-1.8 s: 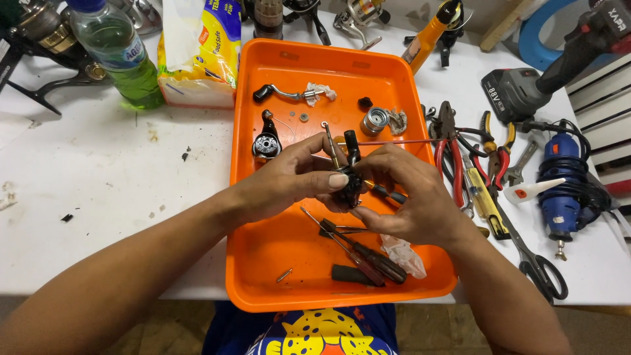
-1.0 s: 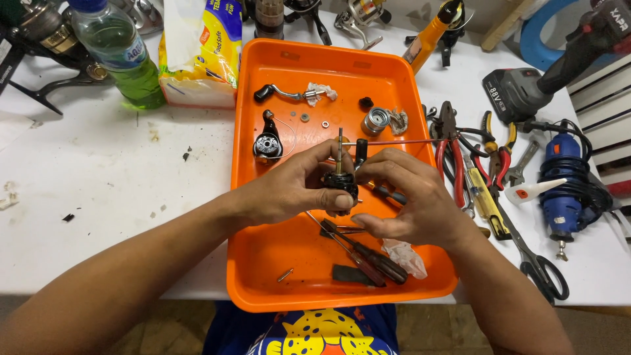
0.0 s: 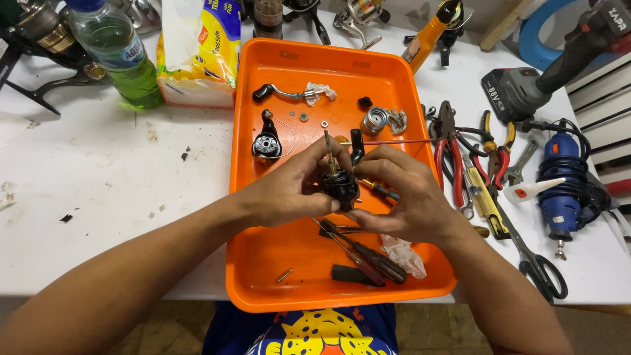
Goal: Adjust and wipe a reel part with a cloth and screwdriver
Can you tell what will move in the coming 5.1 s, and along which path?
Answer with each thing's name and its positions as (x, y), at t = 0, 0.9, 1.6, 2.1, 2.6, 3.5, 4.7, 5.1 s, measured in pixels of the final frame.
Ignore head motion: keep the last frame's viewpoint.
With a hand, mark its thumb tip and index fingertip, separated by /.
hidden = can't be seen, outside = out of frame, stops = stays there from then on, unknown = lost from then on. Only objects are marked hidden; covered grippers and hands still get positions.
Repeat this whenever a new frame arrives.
black fishing reel body: (340, 183) (324, 171) (322, 166) (322, 166) (327, 172) (326, 174) (325, 163) (330, 175)
black and orange screwdriver with gold collar: (383, 190) (380, 191) (378, 180) (378, 182) (379, 186) (378, 184) (403, 173) (402, 173)
left hand: (336, 205)/(347, 168) (320, 190)/(337, 154) (316, 185)/(339, 151) (319, 186)/(336, 153) (319, 194)/(335, 162) (322, 193)/(339, 165) (320, 182)/(341, 143) (319, 194)/(346, 149)
right hand: (345, 211)/(351, 172) (384, 206)/(388, 191) (384, 190)/(373, 171) (384, 183)/(372, 174) (381, 184)/(373, 171) (386, 191)/(388, 168) (419, 174)/(418, 161) (425, 168)/(419, 159)

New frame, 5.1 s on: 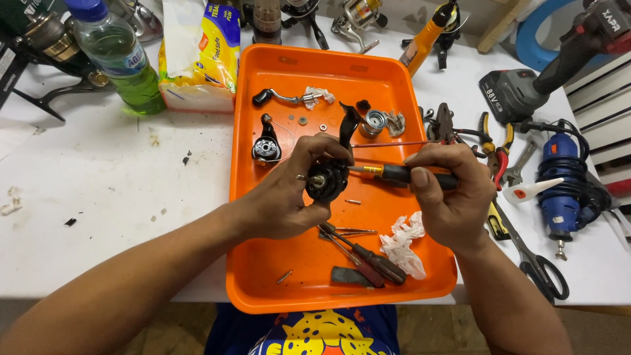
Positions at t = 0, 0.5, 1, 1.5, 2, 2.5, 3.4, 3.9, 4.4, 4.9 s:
black and orange screwdriver with gold collar: (398, 174) (395, 174) (387, 176) (387, 176) (386, 177) (388, 176) (381, 187) (380, 192) (379, 190) (382, 182)
left hand: (318, 196)/(343, 151) (317, 195)/(336, 155) (317, 194)/(335, 153) (317, 196)/(336, 156) (315, 195)/(337, 154) (316, 195)/(338, 155) (325, 194)/(340, 159) (325, 198)/(340, 165) (325, 197)/(339, 164) (327, 201)/(341, 171)
right hand: (421, 169)/(415, 160) (414, 174)/(408, 166) (397, 181)/(395, 170) (391, 184)/(405, 156) (396, 199)/(402, 153) (387, 183)/(410, 148) (394, 183)/(388, 175) (393, 184)/(388, 177) (396, 189)/(391, 167) (389, 184)/(408, 147)

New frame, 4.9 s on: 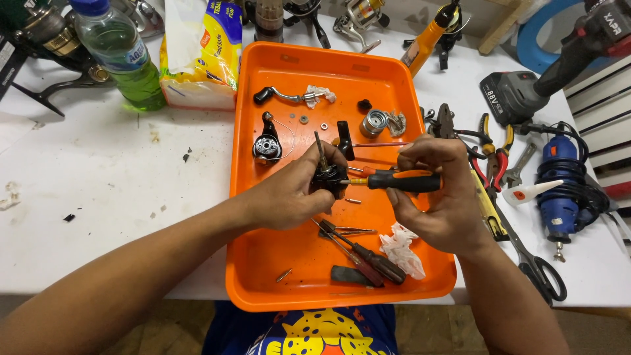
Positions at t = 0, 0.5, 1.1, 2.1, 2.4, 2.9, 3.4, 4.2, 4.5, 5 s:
black fishing reel body: (329, 177) (326, 169) (322, 165) (323, 165) (323, 166) (322, 165) (322, 165) (322, 165) (325, 169) (324, 170)
black and orange screwdriver with gold collar: (385, 181) (382, 176) (386, 180) (385, 182) (382, 184) (381, 184) (380, 187) (389, 180) (392, 168) (389, 173)
left hand: (328, 200)/(343, 170) (328, 187)/(342, 160) (319, 177)/(341, 147) (323, 184)/(340, 151) (321, 185)/(341, 154) (321, 183)/(340, 151) (320, 183)/(339, 151) (321, 184)/(339, 149) (321, 188)/(342, 154) (320, 188)/(342, 157)
right hand: (391, 183)/(411, 146) (389, 186)/(393, 166) (398, 171)/(396, 168) (394, 171)/(393, 174) (394, 175)/(390, 176) (389, 181)/(393, 156) (381, 193)/(386, 166) (395, 181)/(397, 164) (409, 167)/(406, 159) (397, 176)/(398, 164)

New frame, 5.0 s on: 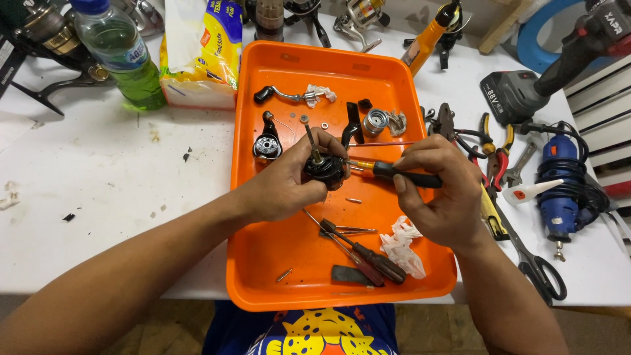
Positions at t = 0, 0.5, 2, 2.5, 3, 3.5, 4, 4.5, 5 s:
black fishing reel body: (324, 169) (323, 167) (328, 169) (327, 170) (327, 170) (314, 145) (319, 156) (336, 179) (343, 183)
black and orange screwdriver with gold collar: (389, 172) (383, 171) (384, 178) (381, 183) (383, 183) (394, 167) (367, 213) (372, 214) (372, 214)
left hand: (320, 187)/(342, 156) (318, 186)/(340, 154) (326, 191)/(343, 160) (324, 190)/(342, 159) (325, 192)/(343, 160) (314, 162)/(326, 129) (316, 173)/(339, 139) (325, 198)/(349, 147) (335, 179)/(357, 141)
right hand: (398, 175)/(399, 163) (387, 180)/(395, 155) (400, 180)/(398, 169) (407, 189)/(391, 168) (394, 183)/(407, 151) (406, 171)/(396, 154) (373, 225)/(366, 201) (340, 214)/(355, 156) (346, 205)/(351, 170)

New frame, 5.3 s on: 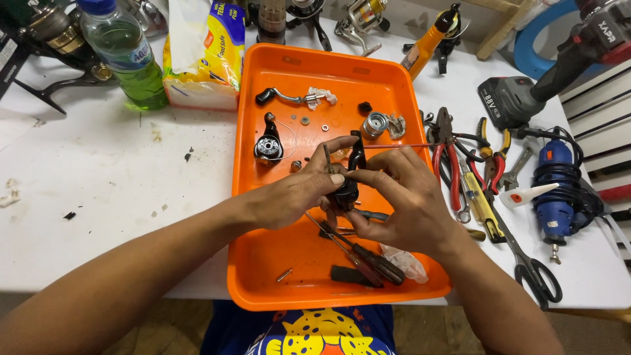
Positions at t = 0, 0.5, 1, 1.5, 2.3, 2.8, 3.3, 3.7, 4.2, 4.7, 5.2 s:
black fishing reel body: (344, 185) (344, 180) (339, 159) (341, 178) (340, 177) (339, 175) (338, 169) (327, 134) (346, 173) (352, 192) (345, 170)
black and orange screwdriver with gold collar: (373, 215) (373, 215) (369, 215) (404, 161) (402, 174) (398, 172) (398, 161) (369, 199) (370, 206) stops
left hand: (338, 178)/(357, 145) (342, 187)/(354, 144) (335, 180)/(334, 129) (347, 213)/(353, 145) (353, 206)/(350, 143) (352, 195)/(349, 141) (354, 197)/(347, 135) (336, 158)/(327, 106) (348, 198)/(355, 147) (353, 217)/(365, 164) (346, 197)/(351, 145)
right hand: (346, 208)/(348, 172) (351, 211)/(362, 160) (371, 226)/(378, 212) (411, 171)/(407, 157) (412, 173)/(408, 185) (406, 167)/(404, 189) (406, 158)/(397, 155) (373, 199)/(367, 190) (365, 208)/(372, 157) (352, 209)/(357, 173) (376, 190)/(379, 168)

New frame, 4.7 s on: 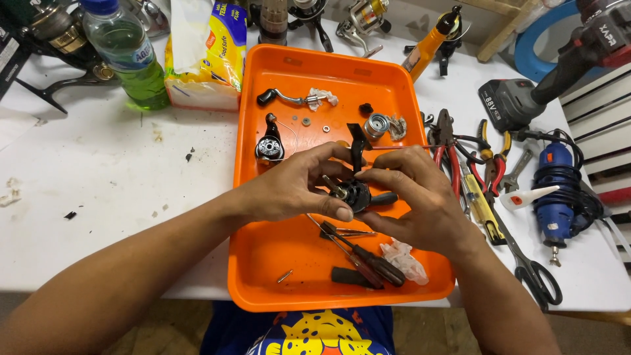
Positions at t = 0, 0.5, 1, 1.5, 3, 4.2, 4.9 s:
black fishing reel body: (353, 191) (346, 170) (342, 163) (342, 169) (342, 177) (341, 172) (337, 149)
black and orange screwdriver with gold collar: (378, 200) (378, 200) (382, 190) (413, 161) (406, 169) (403, 163) (368, 208)
left hand: (354, 216)/(366, 164) (347, 196)/(352, 145) (349, 199)/(346, 135) (353, 200)/(350, 137) (353, 205)/(355, 142) (353, 199)/(352, 137) (324, 149)/(345, 122)
right hand: (353, 208)/(359, 172) (378, 190)/(380, 168) (388, 203)/(384, 183) (424, 159)/(414, 148) (428, 157)/(415, 139) (405, 172)/(426, 127) (376, 216)/(361, 201)

